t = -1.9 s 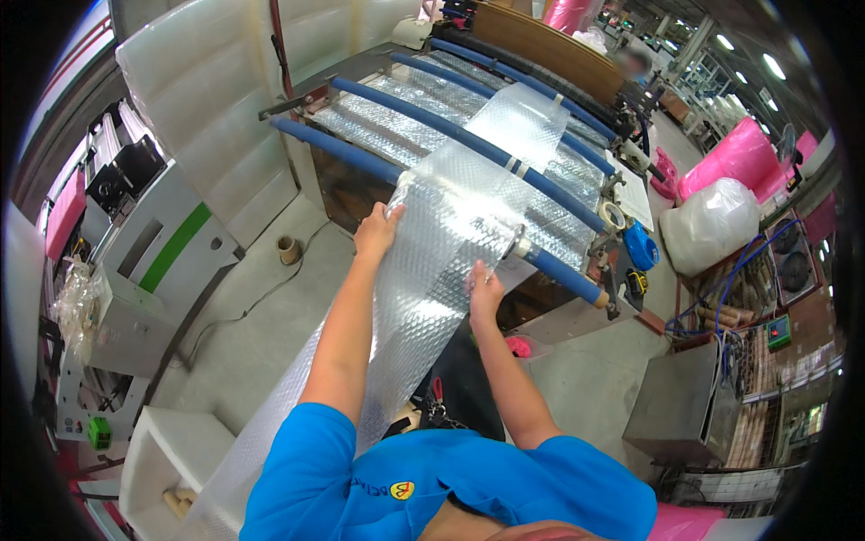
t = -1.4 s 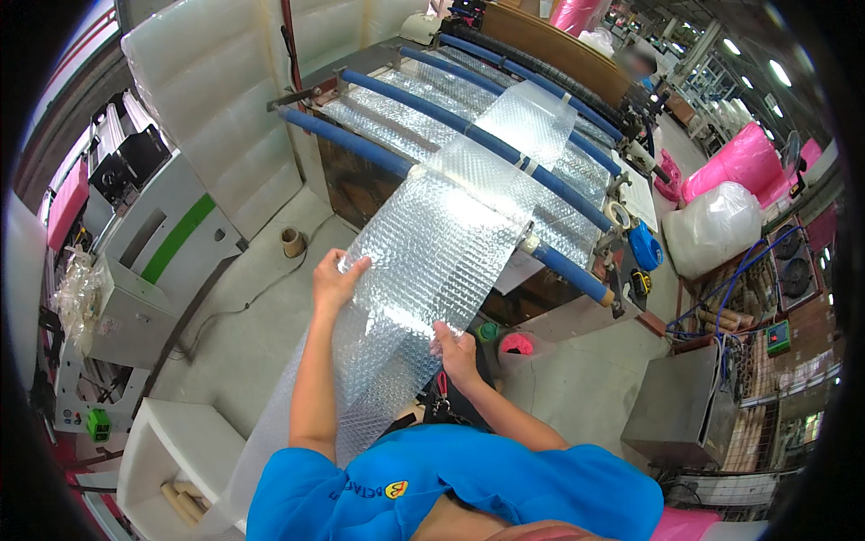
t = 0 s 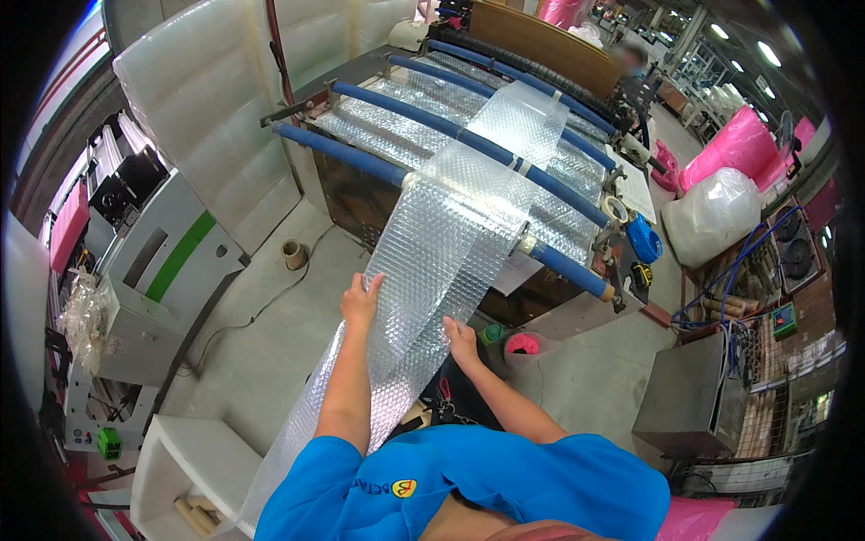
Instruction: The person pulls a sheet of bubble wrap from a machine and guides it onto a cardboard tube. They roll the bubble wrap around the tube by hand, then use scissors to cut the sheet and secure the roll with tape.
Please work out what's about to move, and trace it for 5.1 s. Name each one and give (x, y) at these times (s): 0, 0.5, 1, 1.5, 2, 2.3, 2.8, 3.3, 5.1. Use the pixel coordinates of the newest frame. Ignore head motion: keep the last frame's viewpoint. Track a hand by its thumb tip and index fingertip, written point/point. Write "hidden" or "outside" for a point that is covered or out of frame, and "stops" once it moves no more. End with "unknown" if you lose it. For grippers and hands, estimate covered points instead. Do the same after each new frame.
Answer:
left hand: (381, 277)/(364, 281) (382, 278)/(365, 281) (413, 212)/(390, 216) (379, 275)/(356, 276) (384, 277)/(364, 277) (388, 286)/(368, 280) (387, 290)/(364, 282) (388, 295)/(365, 283) (382, 288)/(369, 282)
right hand: (446, 320)/(444, 330) (445, 322)/(443, 332) (489, 251)/(480, 266) (443, 322)/(440, 341) (444, 319)/(442, 331) (442, 324)/(440, 336) (444, 325)/(439, 341) (441, 325)/(438, 339) (485, 301)/(486, 281)

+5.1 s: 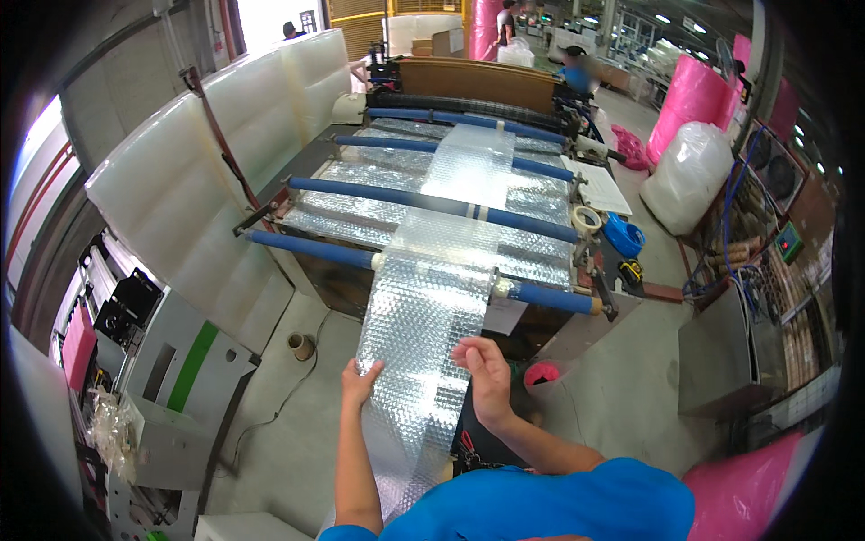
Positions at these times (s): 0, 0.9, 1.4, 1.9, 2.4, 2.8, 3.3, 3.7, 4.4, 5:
left hand: (380, 366)/(368, 362) (381, 364)/(370, 362) (388, 363)/(372, 362) (401, 290)/(375, 294) (366, 344)/(347, 346) (368, 346)/(357, 347) (370, 345)/(362, 353) (369, 344)/(361, 353) (387, 344)/(370, 341) (398, 328)/(374, 325)
right hand: (467, 359)/(465, 339) (534, 389)/(545, 297) (458, 386)/(455, 395) (475, 308)/(468, 318) (449, 366)/(449, 382) (454, 367)/(452, 381) (454, 365)/(451, 375) (452, 365)/(449, 376) (454, 355)/(453, 368) (455, 335)/(454, 345)

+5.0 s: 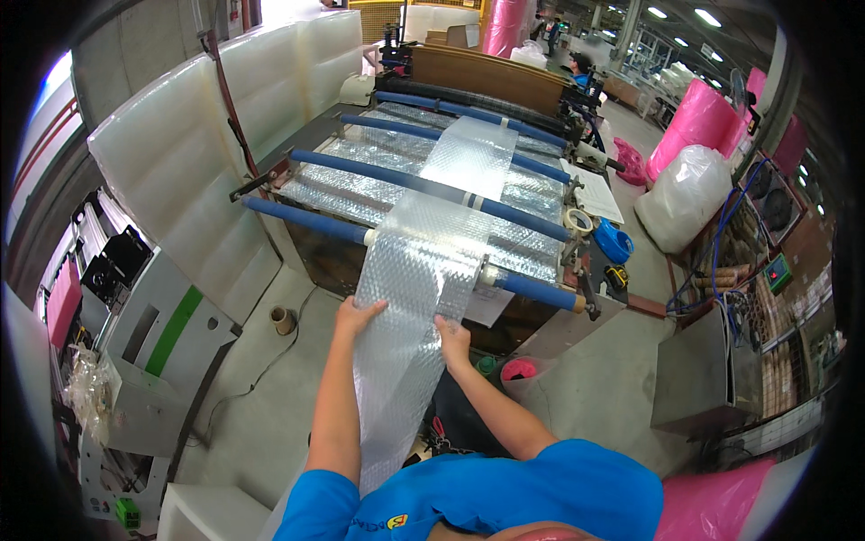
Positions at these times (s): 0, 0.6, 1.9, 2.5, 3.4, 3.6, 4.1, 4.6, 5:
clear bubble wrap sheet: (409, 311) (400, 321) (403, 317) (407, 312) (397, 319) (394, 321) (406, 312) stops
left hand: (383, 306)/(360, 301) (353, 314)/(340, 313) (368, 336)/(356, 329) (377, 307)/(364, 300) (360, 319)/(343, 317) (354, 316)/(341, 313) (368, 317)/(355, 314) stops
right hand: (438, 318)/(436, 329) (428, 348)/(427, 366) (430, 352)/(427, 366) (441, 322)/(439, 337) (429, 355)/(429, 371) (432, 351)/(429, 370) (433, 344)/(432, 360) stops

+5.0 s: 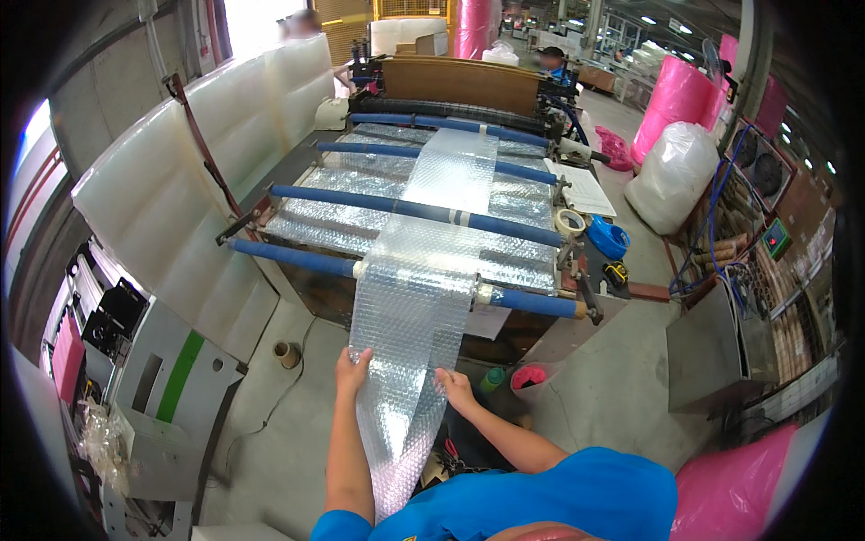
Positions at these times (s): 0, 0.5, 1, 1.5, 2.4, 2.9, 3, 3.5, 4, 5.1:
clear bubble wrap sheet: (408, 341) (410, 332) (410, 339) (397, 354) (409, 346) (408, 343) (407, 343) (409, 335) (410, 332) (399, 347)
left hand: (370, 351)/(358, 351) (376, 322)/(363, 322) (385, 341)/(366, 335) (351, 363)/(336, 365) (365, 362)/(357, 369) (366, 361)/(356, 364) (366, 361)/(357, 363) (372, 327)/(362, 327) (383, 334)/(363, 331) (356, 358)/(344, 360)
right hand: (438, 372)/(436, 381) (447, 342)/(441, 355) (441, 352)/(441, 363) (434, 394)/(431, 410) (438, 381)/(437, 394) (438, 380)/(437, 394) (438, 380)/(437, 394) (446, 347)/(445, 362) (443, 339)/(444, 353) (431, 379)/(432, 390)

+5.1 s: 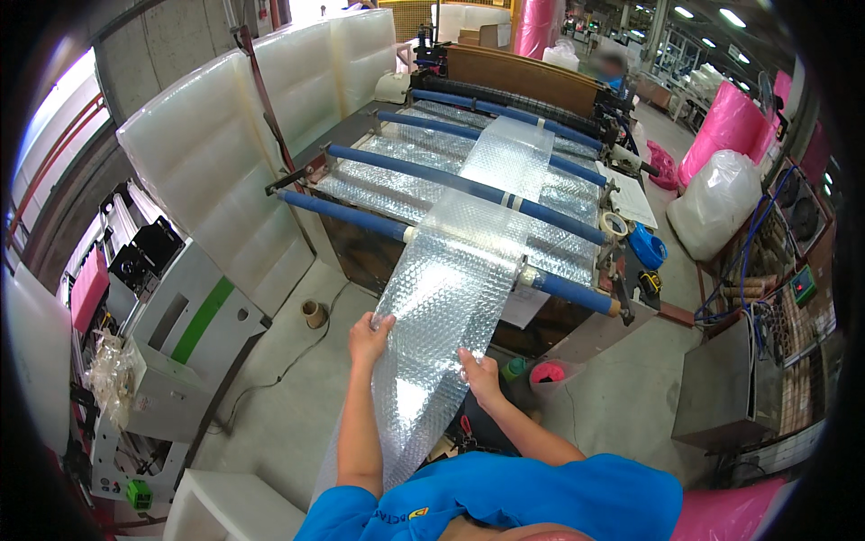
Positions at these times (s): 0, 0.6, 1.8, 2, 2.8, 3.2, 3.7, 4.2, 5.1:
clear bubble wrap sheet: (437, 315) (441, 313) (443, 297) (442, 310) stops
left hand: (392, 319)/(379, 320) (399, 318)/(390, 328) (420, 269)/(397, 270) (414, 320)/(395, 321) (388, 321)/(383, 321) (391, 320)/(387, 323) (392, 320)/(388, 322) (392, 323)/(386, 330) (404, 315)/(386, 318)
right hand: (463, 352)/(461, 363) (468, 347)/(464, 358) (476, 306)/(473, 315) (466, 337)/(465, 347) (528, 319)/(540, 297) (757, 498)/(787, 452) (468, 331)/(525, 314) (458, 374)/(454, 383) (468, 335)/(466, 350)

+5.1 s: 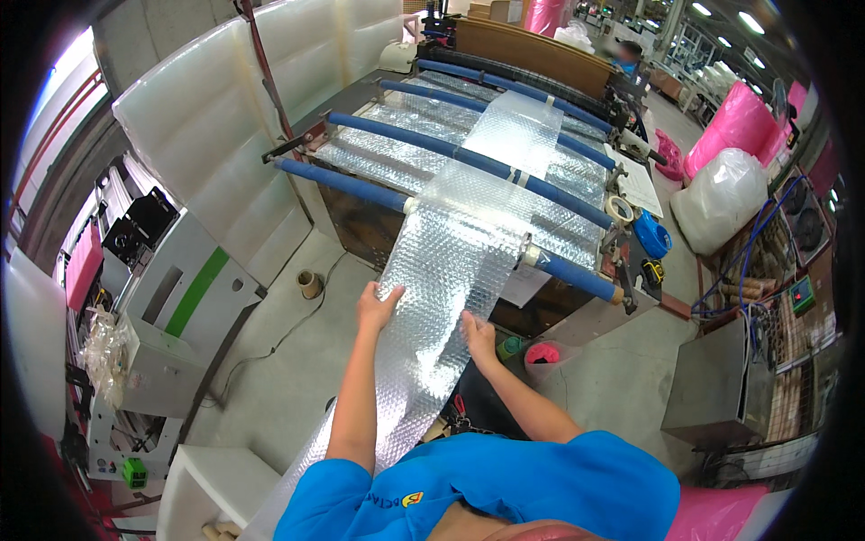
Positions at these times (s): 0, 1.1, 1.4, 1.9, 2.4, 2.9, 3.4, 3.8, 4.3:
left hand: (401, 289)/(382, 292) (405, 293)/(387, 292) (408, 297)/(389, 288) (407, 298)/(387, 291) (428, 246)/(405, 242) (408, 290)/(386, 284) (383, 281)/(375, 285) (407, 300)/(386, 291) (410, 299)/(388, 289)
right hand: (466, 313)/(462, 328) (467, 317)/(462, 332) (465, 318)/(461, 331) (464, 319)/(460, 334) (487, 274)/(481, 288) (463, 309)/(460, 323) (468, 312)/(465, 329) (466, 314)/(462, 325) (466, 312)/(462, 319)

